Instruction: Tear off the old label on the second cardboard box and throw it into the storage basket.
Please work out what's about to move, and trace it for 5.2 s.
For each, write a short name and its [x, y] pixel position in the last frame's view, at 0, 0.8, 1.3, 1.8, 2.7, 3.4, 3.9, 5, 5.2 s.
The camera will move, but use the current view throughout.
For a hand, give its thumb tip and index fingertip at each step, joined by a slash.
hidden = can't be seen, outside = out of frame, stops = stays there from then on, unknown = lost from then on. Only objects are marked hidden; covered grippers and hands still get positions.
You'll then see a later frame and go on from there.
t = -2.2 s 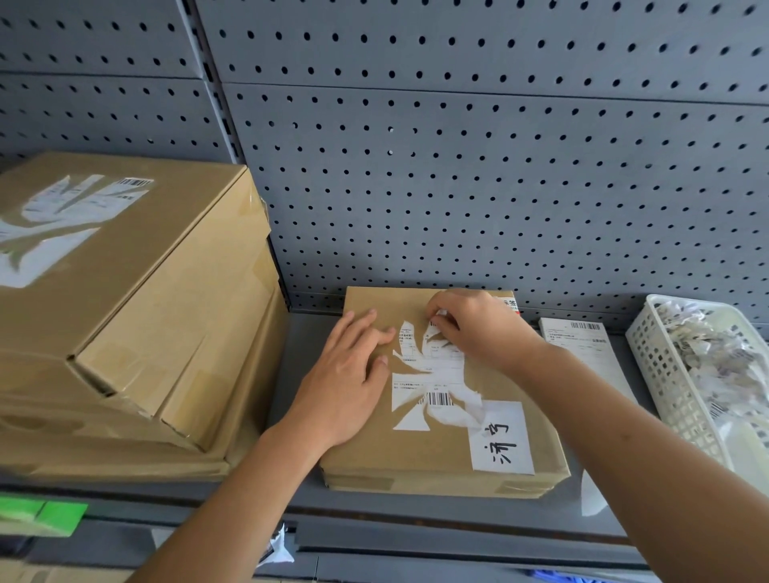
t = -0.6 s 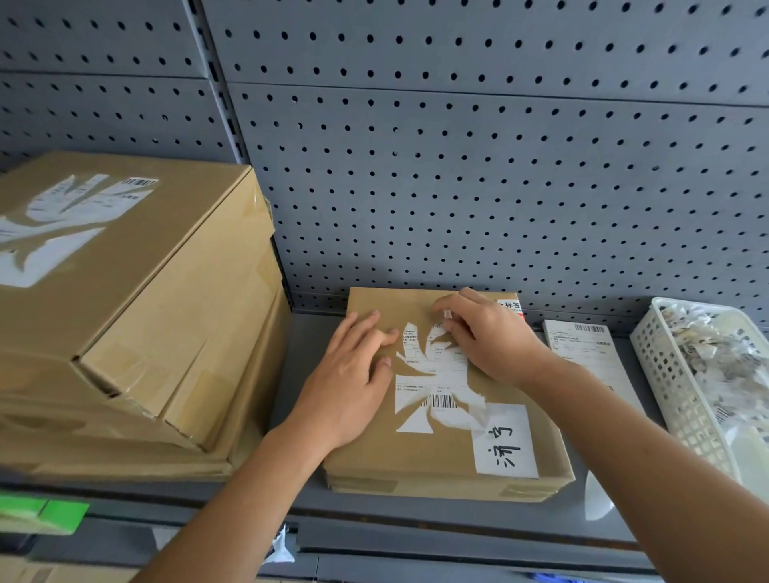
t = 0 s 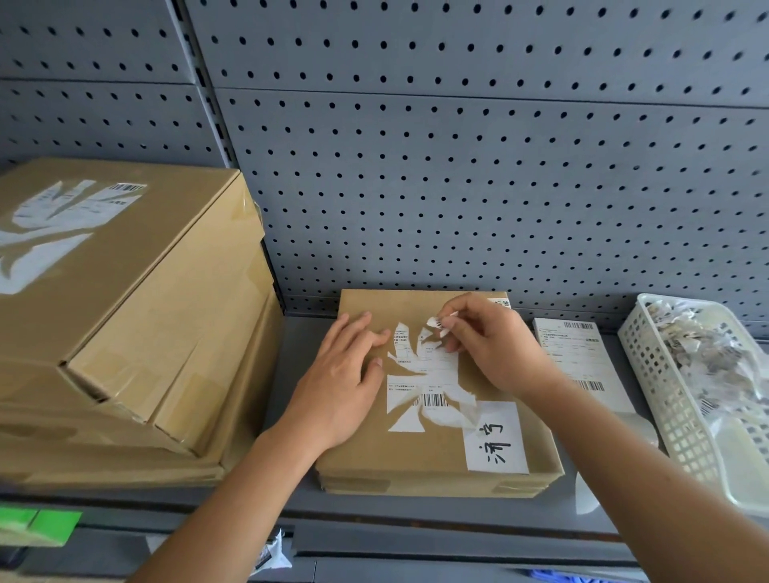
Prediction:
small white label scrap: [437, 325] [556, 327] outside outside outside hidden hidden hidden hidden
right hand: [448, 320]/[444, 323] [561, 336]/[569, 334] outside/[757, 342] [759, 371]/[749, 375] outside/[749, 366] [708, 321]/[690, 316] [553, 309]/[536, 305] [411, 316]/[401, 319] [412, 316]/[403, 321]

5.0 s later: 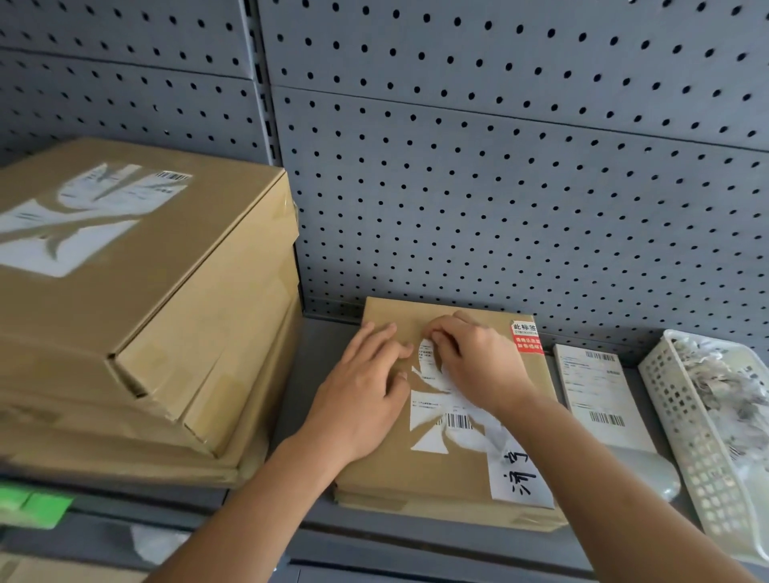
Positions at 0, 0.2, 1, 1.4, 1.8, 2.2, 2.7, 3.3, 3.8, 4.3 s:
torn white label strip: [428, 361] [428, 361] [428, 361] [428, 361] [428, 361] [428, 361] [428, 361] [428, 361] [427, 360] [445, 371]
right hand: [438, 332]/[426, 334] [438, 332]/[428, 336] [443, 334]/[429, 343] [440, 333]/[428, 337] [434, 338]/[426, 340] [437, 337]/[428, 338] [437, 340]/[427, 338] [436, 336]/[429, 342] [431, 354]/[419, 340] [456, 355]/[447, 359]

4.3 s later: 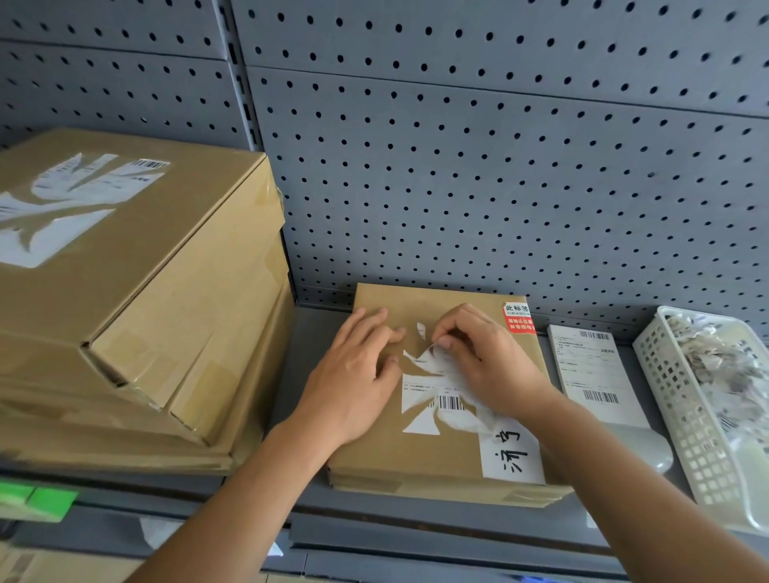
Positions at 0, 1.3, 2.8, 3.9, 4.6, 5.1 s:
torn white label strip: [436, 353] [509, 316] [454, 325] hidden hidden hidden
right hand: [447, 338]/[438, 342] [519, 302]/[506, 289] [463, 322]/[444, 324] [462, 322]/[445, 329] [449, 328]/[441, 330] [452, 320]/[450, 322]

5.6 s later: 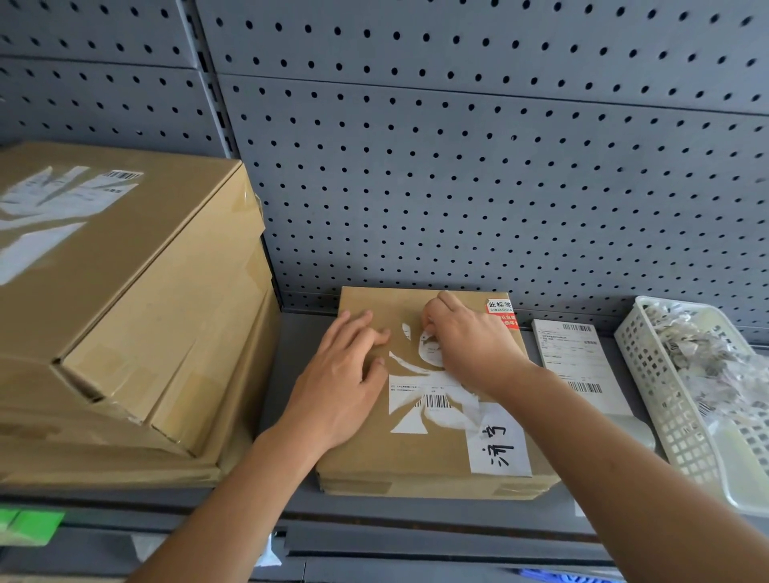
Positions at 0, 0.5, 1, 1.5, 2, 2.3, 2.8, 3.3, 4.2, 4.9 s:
torn white label strip: hidden hidden hidden [442, 330] [476, 335] [483, 329] [449, 352] [453, 351] [484, 333] [487, 330]
right hand: [452, 328]/[430, 325] [433, 324]/[429, 327] [444, 324]/[436, 329] [434, 327]/[430, 331] [466, 331]/[461, 338] [447, 332]/[466, 329] [440, 355]/[442, 356] [434, 362]/[445, 349] [465, 336]/[474, 331] [488, 326]/[481, 329]

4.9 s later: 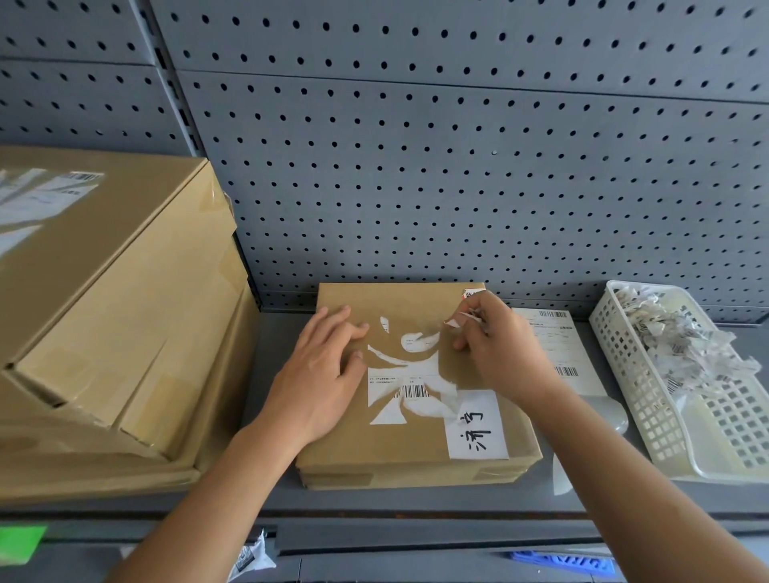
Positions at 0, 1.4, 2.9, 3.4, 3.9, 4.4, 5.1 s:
right hand: [464, 315]/[457, 319] [691, 328]/[694, 333] [719, 316]/[713, 320] [619, 303]/[609, 302] [498, 319]/[484, 317] [463, 327]/[446, 330] [461, 341]/[442, 331]

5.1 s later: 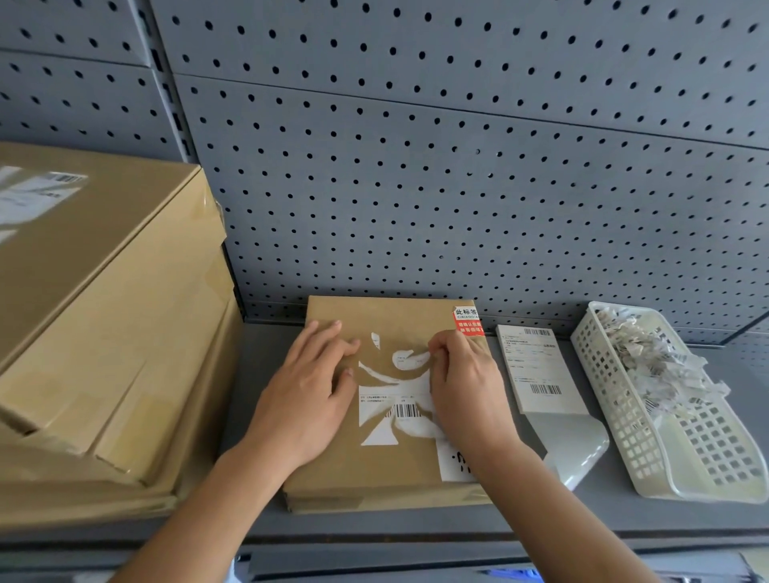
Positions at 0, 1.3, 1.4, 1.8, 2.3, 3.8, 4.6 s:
right hand: [452, 359]/[434, 348] [452, 354]/[431, 352] [455, 348]/[436, 348] [456, 346]/[439, 346] [446, 357]/[436, 347] [445, 341]/[437, 334] [437, 334]/[431, 334]

